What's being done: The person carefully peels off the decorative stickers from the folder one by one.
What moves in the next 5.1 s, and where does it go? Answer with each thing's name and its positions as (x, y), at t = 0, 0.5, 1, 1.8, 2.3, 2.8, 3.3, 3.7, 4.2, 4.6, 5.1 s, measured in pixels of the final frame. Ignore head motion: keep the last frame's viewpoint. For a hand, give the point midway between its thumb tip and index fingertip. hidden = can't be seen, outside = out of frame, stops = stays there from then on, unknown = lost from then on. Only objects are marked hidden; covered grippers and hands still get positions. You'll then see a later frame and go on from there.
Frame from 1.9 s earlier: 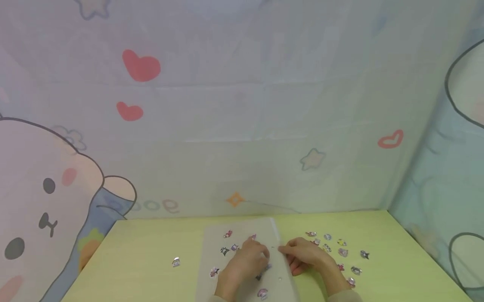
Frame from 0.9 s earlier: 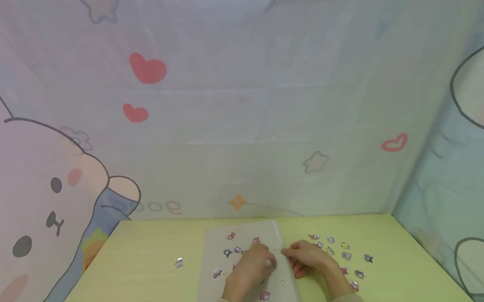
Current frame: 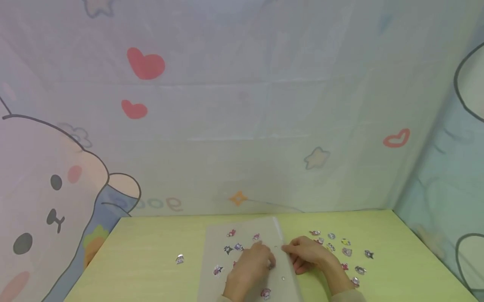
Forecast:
small lilac and white sticker: hidden hidden (271, 268) (271, 267) (258, 259) (219, 254) (181, 258) (174, 266) (171, 270) stops
left hand: (276, 257) (275, 258) (274, 255) (274, 254) (261, 249) (223, 243) (190, 248) (182, 255) (181, 258) (182, 259) (197, 252)

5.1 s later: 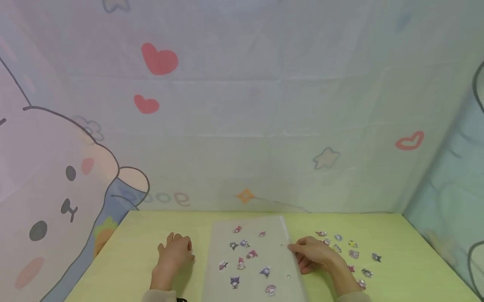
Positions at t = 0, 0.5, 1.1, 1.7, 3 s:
left hand: (203, 247) (246, 249) (274, 271) (277, 275) (271, 268)

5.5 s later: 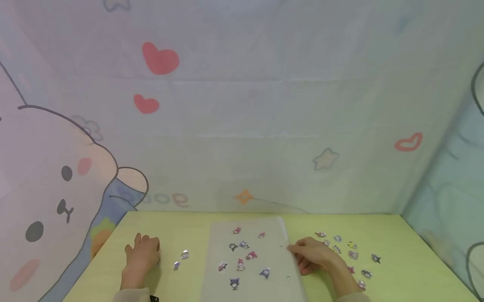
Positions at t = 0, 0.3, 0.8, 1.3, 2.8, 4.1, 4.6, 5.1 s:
purple and white Kuromi sticker: (265, 273) (265, 273) (265, 273) (265, 273) (266, 274) (261, 263) (200, 244) (172, 249)
left hand: (174, 246) (201, 244) (262, 258) (270, 260) (270, 262) (262, 251) (209, 238) (181, 241)

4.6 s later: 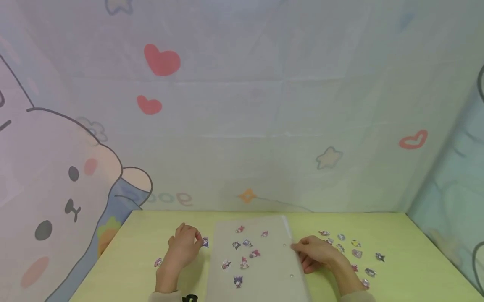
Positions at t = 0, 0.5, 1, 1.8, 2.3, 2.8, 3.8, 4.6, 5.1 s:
purple and white Kuromi sticker: (204, 242) (176, 247) (177, 251) stops
left hand: (213, 236) (185, 239) (186, 241) (185, 238) (212, 241) (230, 250) (235, 255) (233, 250) (229, 246)

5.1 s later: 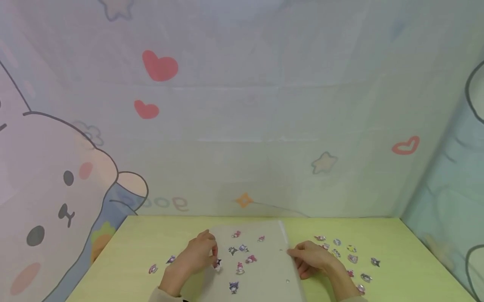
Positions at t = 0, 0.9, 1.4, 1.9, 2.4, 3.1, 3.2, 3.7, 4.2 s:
pink and black character sticker: (218, 265) (186, 273) (186, 281) stops
left hand: (225, 251) (196, 261) (199, 266) (201, 261) (226, 264) (242, 279) stops

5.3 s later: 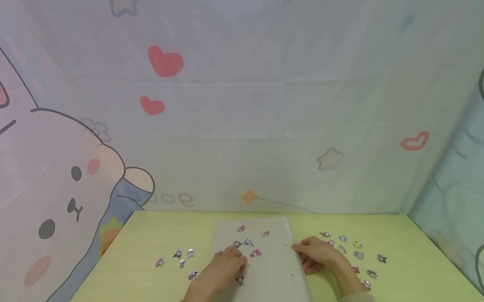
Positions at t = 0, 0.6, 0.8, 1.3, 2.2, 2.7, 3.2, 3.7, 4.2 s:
dark purple Kuromi sticker: (240, 280) (212, 269) (196, 271) (169, 276) (166, 281) stops
left hand: (248, 264) (222, 254) (207, 256) (182, 261) (177, 265) (178, 260) (199, 252) (230, 241) unknown

